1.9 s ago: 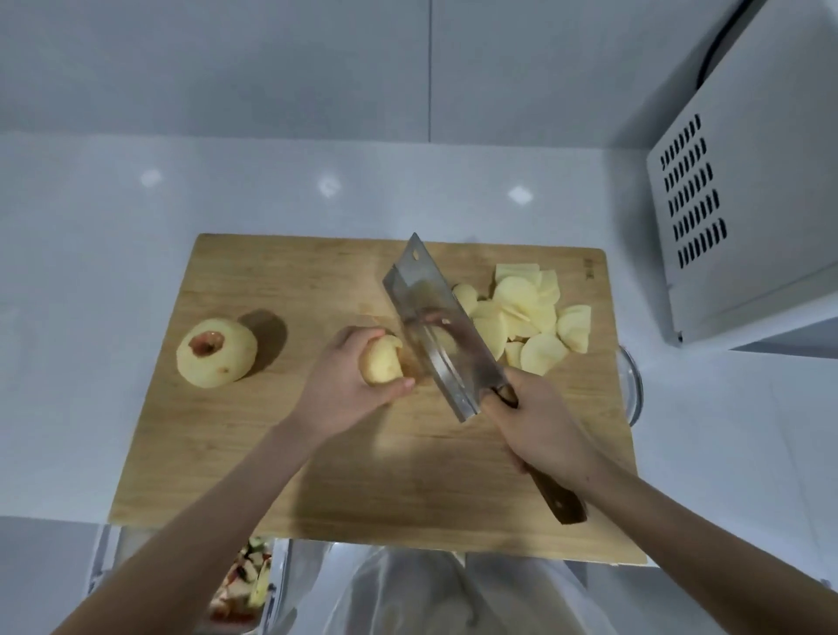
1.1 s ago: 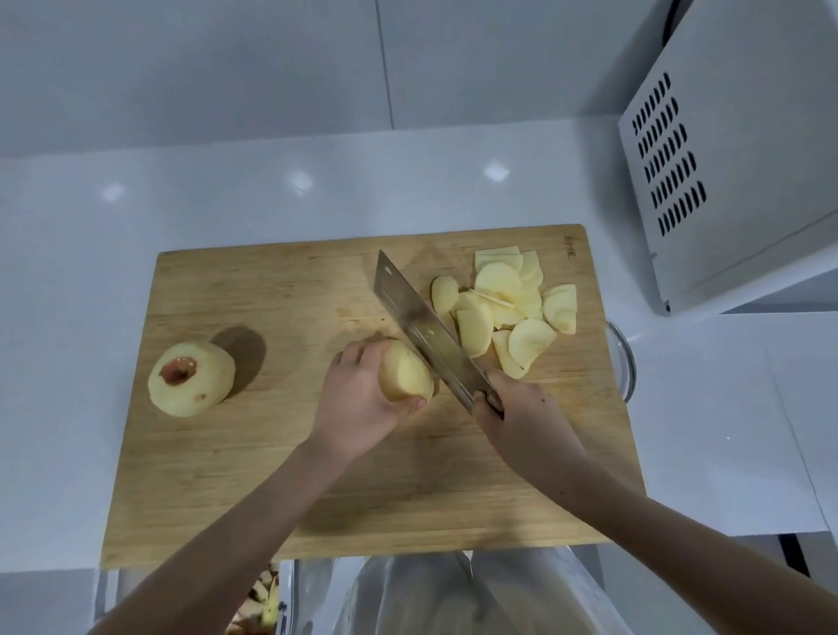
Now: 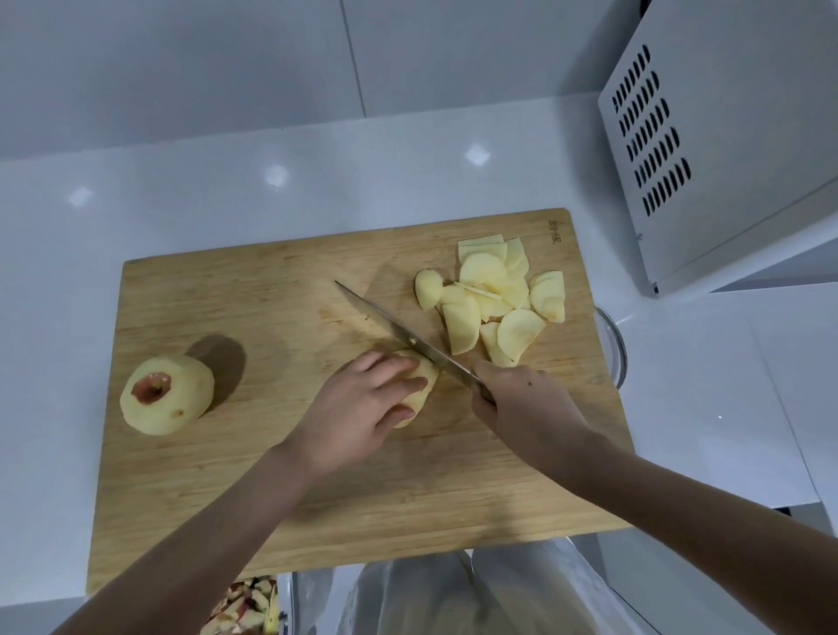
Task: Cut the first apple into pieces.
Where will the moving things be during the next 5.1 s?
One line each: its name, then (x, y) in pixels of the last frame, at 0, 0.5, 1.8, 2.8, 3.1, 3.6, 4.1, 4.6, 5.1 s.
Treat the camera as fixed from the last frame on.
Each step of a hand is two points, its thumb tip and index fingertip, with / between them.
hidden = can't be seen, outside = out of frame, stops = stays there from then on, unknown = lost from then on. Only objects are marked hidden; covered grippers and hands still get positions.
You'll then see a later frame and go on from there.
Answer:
steel cleaver with wooden handle: (416, 342) (416, 351) (416, 357) (406, 355) (419, 342) (411, 357) (419, 353) (399, 353) (412, 364)
right hand: (476, 382)/(486, 395) (482, 395)/(493, 411) (486, 415)/(498, 430) (470, 402)/(478, 414) (470, 395)/(475, 406) (482, 410)/(494, 426) (482, 407)/(491, 420) (461, 398)/(465, 408) (481, 417)/(495, 435)

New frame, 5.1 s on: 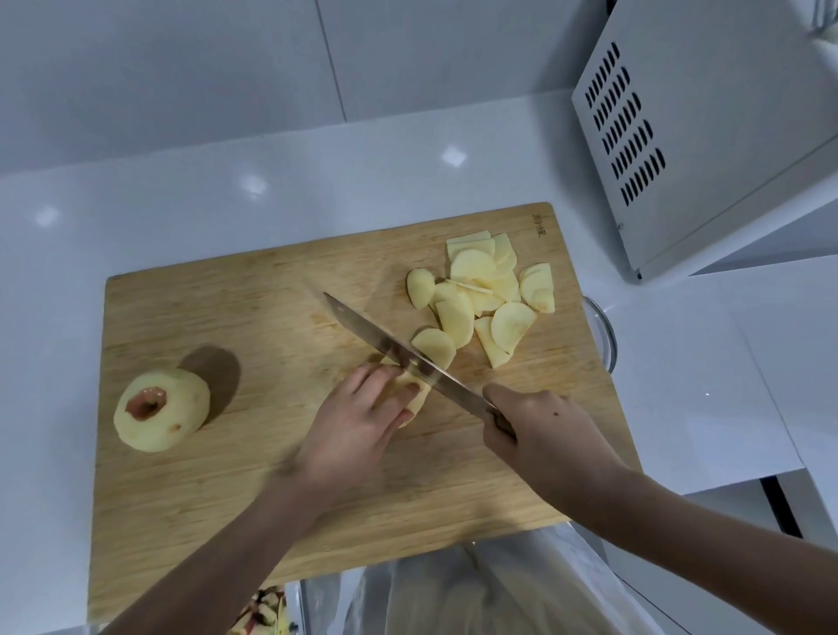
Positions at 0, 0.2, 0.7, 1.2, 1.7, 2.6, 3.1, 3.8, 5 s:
steel cleaver with wooden handle: (411, 361) (399, 358) (448, 321) (425, 340) (411, 332) (403, 334) (412, 339) (417, 341) (406, 344)
peeled apple half: (403, 395) (402, 395) (406, 367) stops
left hand: (408, 405)/(410, 386) (406, 407)/(410, 385) (405, 397)/(409, 363) (407, 395)/(409, 358) (410, 388)/(407, 362) (409, 388)/(405, 363) (412, 389)/(406, 365) (410, 395)/(390, 359) (407, 388)/(390, 361)
right hand: (483, 409)/(498, 425) (462, 401)/(471, 413) (501, 362)/(520, 379) (497, 383)/(517, 403) (472, 375)/(484, 386) (465, 376)/(478, 388) (480, 381)/(499, 397) (487, 388)/(511, 408) (475, 385)/(492, 401)

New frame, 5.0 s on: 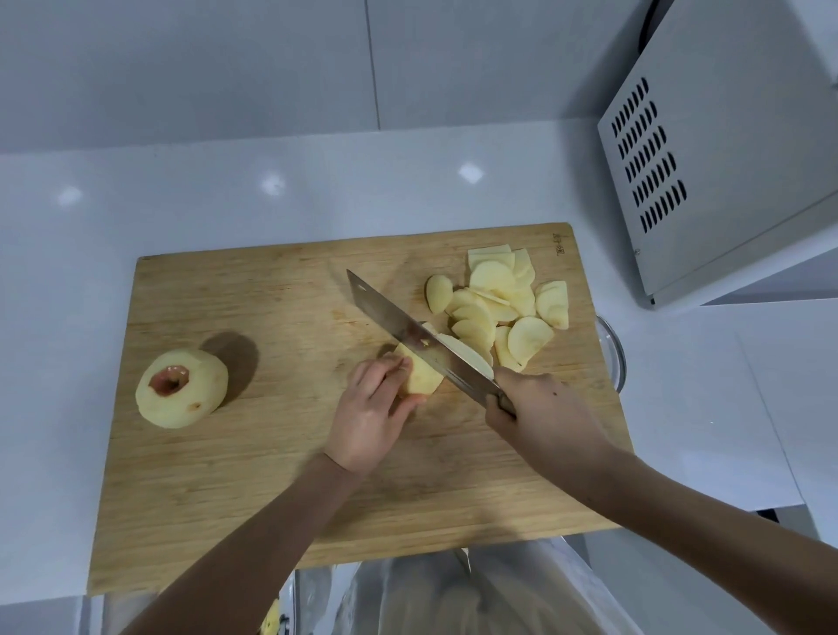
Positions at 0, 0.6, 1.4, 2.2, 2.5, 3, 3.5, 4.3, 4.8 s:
steel cleaver with wooden handle: (427, 344) (426, 339) (425, 340) (397, 338) (415, 344) (392, 343) (408, 348) (404, 348) (390, 348)
left hand: (420, 389)/(404, 362) (420, 390)/(404, 362) (423, 398)/(392, 367) stops
right hand: (490, 391)/(506, 406) (488, 390)/(506, 410) (484, 392)/(504, 408) (455, 380)/(470, 394) (477, 393)/(498, 409) (446, 386)/(458, 396) (472, 397)/(487, 414) (470, 398)/(485, 414) (445, 393)/(459, 404)

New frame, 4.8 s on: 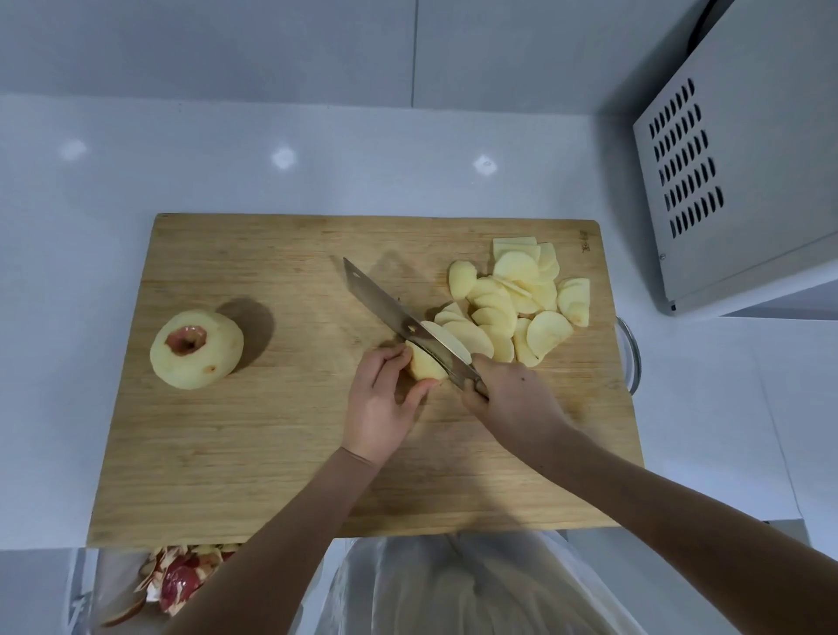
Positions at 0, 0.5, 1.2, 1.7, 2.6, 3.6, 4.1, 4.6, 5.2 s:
steel cleaver with wooden handle: (412, 330) (425, 334) (410, 336) (420, 338) (412, 344) (467, 305) (491, 311) (529, 322) (597, 295)
peeled apple half: (424, 364) (424, 364) (422, 367) (420, 368) (415, 372) (412, 341) (412, 341) (412, 341) hidden
pile of apple slices: (513, 301) (513, 301) (513, 301) (513, 301) (513, 301) (513, 301) (513, 301) (513, 301) (494, 310)
left hand: (432, 376)/(405, 355) (433, 379)/(403, 353) (416, 373)/(406, 360) (417, 376)/(406, 361) (415, 373)/(403, 365) (373, 321)/(370, 316) (548, 330)/(556, 305) (504, 303)/(503, 285) (427, 255)/(436, 253)
right hand: (464, 380)/(478, 391) (486, 388)/(494, 397) (465, 385)/(475, 393) (480, 391)/(493, 407) (470, 396)/(471, 401) (544, 385)/(543, 362) (574, 390)/(579, 378) (608, 430)/(608, 390) (670, 368)/(696, 363)

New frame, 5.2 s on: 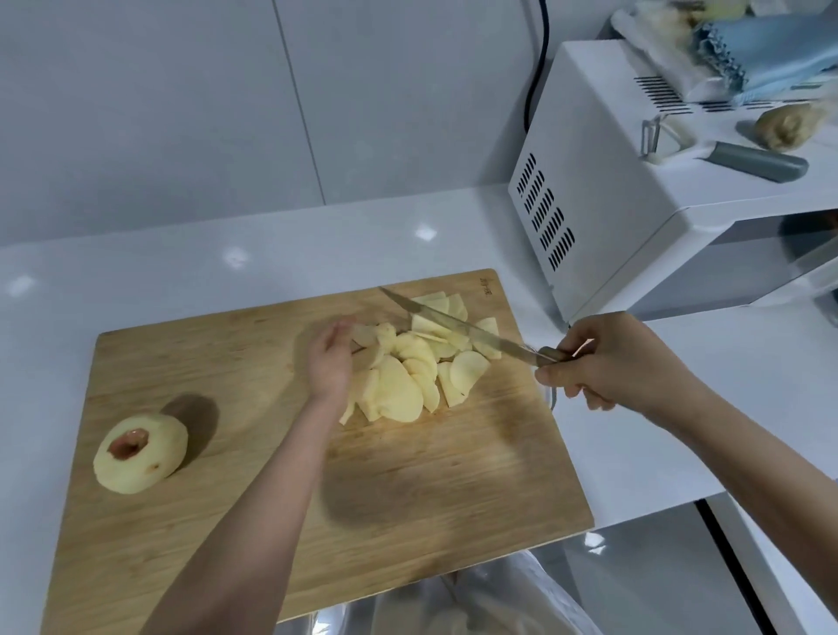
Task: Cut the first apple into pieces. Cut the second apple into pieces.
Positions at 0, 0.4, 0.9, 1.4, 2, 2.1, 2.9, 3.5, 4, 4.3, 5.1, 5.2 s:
steel cleaver with wooden handle: (469, 330) (420, 351) (424, 332) (307, 380) (210, 412) (214, 411) (219, 395) (224, 416) (259, 395) (272, 393) (292, 380) (292, 378)
peeled apple with red stem hollow: (140, 453) (140, 453) (140, 453) (143, 451) (242, 440) (244, 439) (237, 437) (231, 474) (234, 452) (228, 437) (252, 420) (251, 416)
left hand: (346, 323)/(356, 320) (397, 423)/(354, 376) (392, 406)/(369, 335) (143, 436)/(126, 451) (249, 430)/(229, 431) (250, 429)/(226, 432) (249, 421)/(230, 428) (238, 474)/(226, 446) (238, 445)/(236, 434) (239, 416)/(239, 403) (264, 392)/(271, 388) (265, 389)/(271, 386)
right hand: (533, 376)/(554, 368) (476, 383)/(487, 383) (477, 364)/(492, 364) (359, 405)/(387, 423) (259, 449)/(283, 455) (262, 448)/(286, 455) (264, 435)/(280, 443) (257, 450)/(278, 437) (288, 433)/(294, 458) (308, 439)/(315, 466) (331, 436)/(339, 473) (331, 435)/(339, 468)

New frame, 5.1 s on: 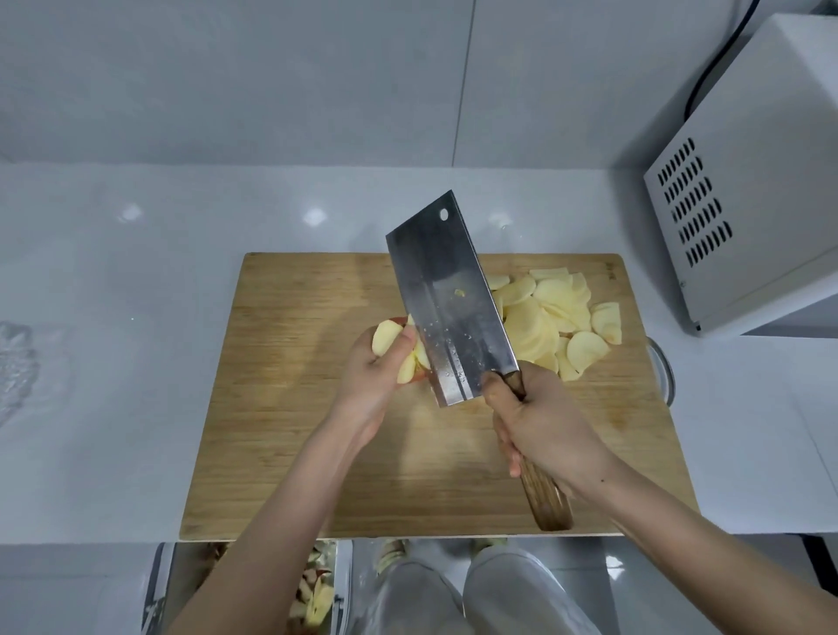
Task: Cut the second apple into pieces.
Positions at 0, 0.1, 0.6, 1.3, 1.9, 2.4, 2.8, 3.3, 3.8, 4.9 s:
steel cleaver with wooden handle: (458, 314) (459, 312) (461, 312) (465, 318) (468, 326) (468, 286) (386, 349) (424, 334) (407, 333) (420, 326)
peeled apple with red stem hollow: (399, 348) (400, 344) (402, 345) (410, 347) (402, 348) (400, 344) (426, 340) (431, 352) (426, 350) (428, 357)
left hand: (412, 325)/(415, 323) (413, 322)/(417, 321) (416, 324)/(421, 322) (429, 327)/(431, 328) (395, 336)/(435, 324) (394, 346)/(417, 310) (440, 371)/(443, 341) (449, 367)/(444, 331) (449, 361)/(441, 338) (443, 363)/(439, 337)
right hand: (484, 375)/(497, 408) (485, 373)/(497, 403) (483, 377)/(498, 409) (486, 376)/(494, 402) (488, 369)/(496, 394) (505, 364)/(530, 398) (485, 425)/(503, 417) (498, 413)/(518, 419) (485, 419)/(498, 409) (476, 400)/(500, 406)

